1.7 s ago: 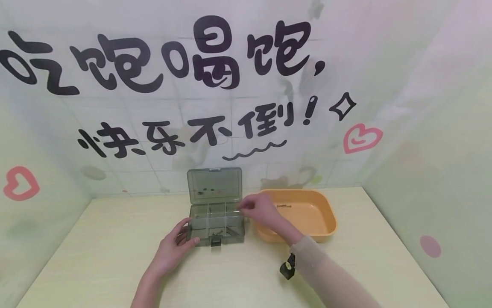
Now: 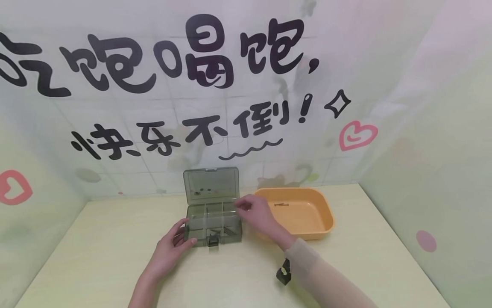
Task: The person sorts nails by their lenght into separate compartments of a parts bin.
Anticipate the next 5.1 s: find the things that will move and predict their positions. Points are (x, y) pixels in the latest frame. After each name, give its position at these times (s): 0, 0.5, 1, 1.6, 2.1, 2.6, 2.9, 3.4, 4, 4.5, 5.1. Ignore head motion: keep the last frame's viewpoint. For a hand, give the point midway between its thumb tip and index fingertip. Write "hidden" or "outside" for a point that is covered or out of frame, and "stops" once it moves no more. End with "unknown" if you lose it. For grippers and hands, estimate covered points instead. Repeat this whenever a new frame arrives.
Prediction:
small dark nail: (284, 204) hidden hidden hidden hidden (283, 207) (282, 208) (280, 209) (268, 210) (247, 211) (222, 220)
right hand: (228, 208) (257, 199) (273, 198) (278, 204) (280, 207) (277, 209) (276, 210) (274, 210) (262, 210) (243, 212) (217, 220)

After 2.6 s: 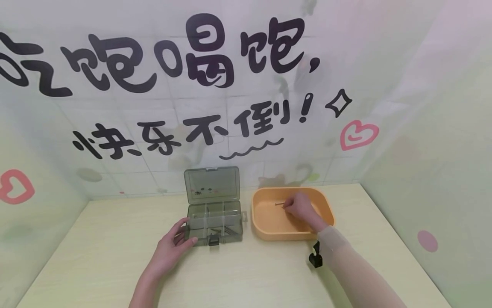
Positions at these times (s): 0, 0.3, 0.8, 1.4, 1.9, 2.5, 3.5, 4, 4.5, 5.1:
small dark nail: (284, 207) (283, 208) (281, 209) (269, 209) (247, 210) (222, 219) (215, 218) hidden hidden hidden
right hand: (278, 208) (277, 210) (275, 210) (263, 210) (244, 212) (218, 220) (211, 220) (224, 211) (249, 202) (269, 200)

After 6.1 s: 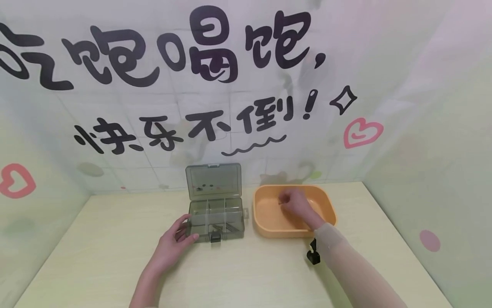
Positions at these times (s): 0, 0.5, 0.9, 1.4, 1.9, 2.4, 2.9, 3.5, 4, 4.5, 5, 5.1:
small dark nail: (281, 203) (281, 203) (280, 201) (276, 202) (269, 202) (259, 203) (240, 204) (219, 212) (211, 216) hidden hidden hidden
right hand: (275, 204) (274, 205) (272, 203) (270, 203) (262, 204) (251, 204) (234, 205) (214, 213) (208, 216) (211, 215) (226, 194) (231, 187)

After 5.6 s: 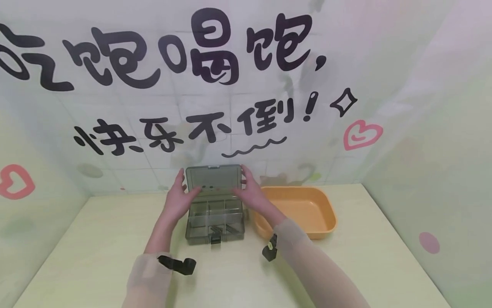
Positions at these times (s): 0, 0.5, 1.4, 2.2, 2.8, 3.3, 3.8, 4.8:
left hand: (184, 177) (185, 178) (186, 184) (196, 209) (197, 221) (195, 225) (194, 226) (198, 222)
right hand: (230, 176) (228, 178) (231, 175) (218, 211) (217, 221) (216, 224) (218, 225) (212, 229)

